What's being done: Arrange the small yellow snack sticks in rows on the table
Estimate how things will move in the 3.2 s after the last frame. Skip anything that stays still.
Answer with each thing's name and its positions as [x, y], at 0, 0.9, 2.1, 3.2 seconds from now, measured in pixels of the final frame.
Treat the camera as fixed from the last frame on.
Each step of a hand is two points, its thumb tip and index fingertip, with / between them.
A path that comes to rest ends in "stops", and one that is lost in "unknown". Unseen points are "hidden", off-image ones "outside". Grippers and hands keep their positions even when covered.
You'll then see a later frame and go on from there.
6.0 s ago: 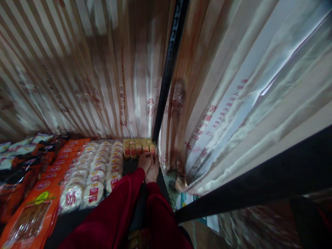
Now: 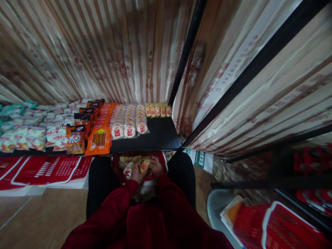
small yellow snack packet: [145, 166] [153, 157] [157, 137] [155, 124]
right hand: [150, 165]/[150, 157] [155, 161]/[154, 156] [159, 143]/[159, 139] [158, 131]/[157, 125]

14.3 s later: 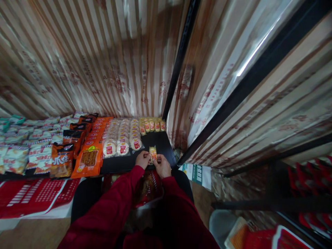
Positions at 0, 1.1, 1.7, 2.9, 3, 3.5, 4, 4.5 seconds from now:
small yellow snack packet: [153, 154] [153, 140] [152, 135] [149, 129] stops
left hand: [150, 155]/[150, 155] [152, 146]/[152, 143] [152, 140]/[152, 138] [149, 136]/[151, 133] [149, 135]/[151, 133] [149, 136]/[152, 134] [151, 140]/[152, 139] [149, 154]/[151, 153]
right hand: [154, 159]/[155, 157] [155, 145]/[155, 144] [154, 140]/[155, 139] [152, 134]/[152, 132] [152, 134]/[152, 132] [151, 134]/[152, 131] [152, 139]/[151, 137] [153, 152]/[149, 151]

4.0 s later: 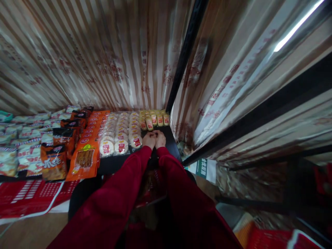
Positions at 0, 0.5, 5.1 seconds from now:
left hand: [153, 137]/[154, 136] [151, 152]/[153, 151] [143, 188]/[141, 182]
right hand: [154, 135]/[153, 133] [155, 151]/[151, 149] [151, 184]/[153, 174]

